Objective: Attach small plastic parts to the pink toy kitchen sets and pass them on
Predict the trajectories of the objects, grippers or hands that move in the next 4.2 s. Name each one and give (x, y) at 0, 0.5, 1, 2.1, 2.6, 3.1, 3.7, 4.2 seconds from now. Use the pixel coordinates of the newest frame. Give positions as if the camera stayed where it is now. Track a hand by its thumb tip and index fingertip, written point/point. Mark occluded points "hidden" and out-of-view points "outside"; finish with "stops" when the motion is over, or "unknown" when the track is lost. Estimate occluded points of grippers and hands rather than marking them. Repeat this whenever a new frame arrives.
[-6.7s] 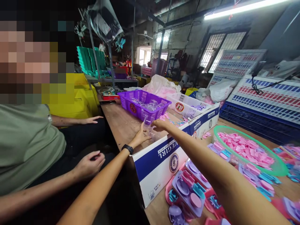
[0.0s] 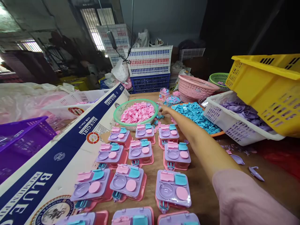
pink and purple toy kitchen set: (133, 218) (133, 218) (133, 218) (133, 218) (133, 218) (133, 218) (133, 218) (145, 216)
clear plastic cover: hidden (168, 105) (163, 135) hidden hidden hidden hidden hidden

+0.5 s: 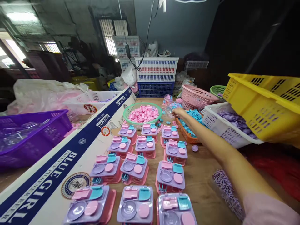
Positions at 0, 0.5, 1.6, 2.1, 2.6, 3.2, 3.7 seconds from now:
pink and purple toy kitchen set: (135, 205) (135, 205) (135, 205) (135, 205) (135, 205) (135, 205) (146, 197)
clear plastic cover: (171, 109) (168, 126) outside hidden hidden hidden hidden
right hand: (169, 111)/(170, 113) (177, 137)/(181, 138) outside (194, 168)/(189, 158) (213, 176)/(211, 163) (212, 207)/(211, 193) outside

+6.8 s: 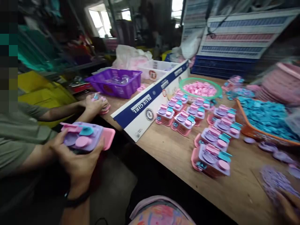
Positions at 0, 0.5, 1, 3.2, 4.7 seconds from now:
pink and purple toy kitchen set: (85, 137) (106, 119) (124, 102) (124, 102) hidden
pink and purple toy kitchen set: (212, 161) (212, 161) (201, 159) (119, 95) (119, 95)
pink and purple toy kitchen set: (214, 139) (214, 139) (214, 139) (153, 154) (125, 101)
pink and purple toy kitchen set: (184, 122) (184, 122) (184, 122) (184, 122) (171, 140)
left hand: (105, 139)/(65, 128) (113, 121)/(99, 114) (100, 103)/(105, 106) (152, 166)/(140, 134) (116, 106)/(113, 103)

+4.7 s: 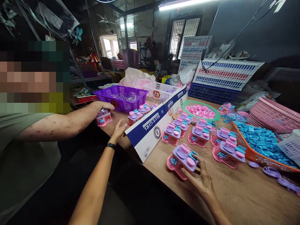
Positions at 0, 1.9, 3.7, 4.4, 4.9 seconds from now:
pink and purple toy kitchen set: (183, 161) (138, 119) hidden hidden hidden
pink and purple toy kitchen set: (172, 134) (165, 158) (123, 117) (123, 117) hidden
pink and purple toy kitchen set: (199, 136) (199, 136) (150, 174) (112, 144) (121, 123)
pink and purple toy kitchen set: (180, 125) (180, 125) (180, 125) (179, 136) (177, 146)
left hand: (127, 121)/(122, 118) (161, 169)/(149, 144) (147, 182)/(135, 150) (111, 142)/(100, 138) (124, 124)/(113, 118)
right hand: (183, 167)/(190, 155) (171, 163)/(175, 150) (159, 195)/(162, 166) unknown

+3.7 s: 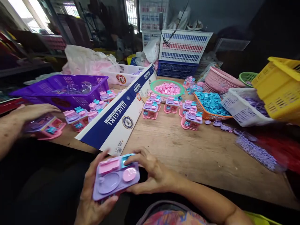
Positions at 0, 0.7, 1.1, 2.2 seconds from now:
pink and purple toy kitchen set: (115, 177) (63, 159) (78, 127) (70, 123)
pink and purple toy kitchen set: (151, 109) (150, 122) (150, 130) (27, 181)
left hand: (110, 189)/(93, 158) (60, 158)/(40, 159) (81, 127)/(61, 125) (28, 179)/(5, 182)

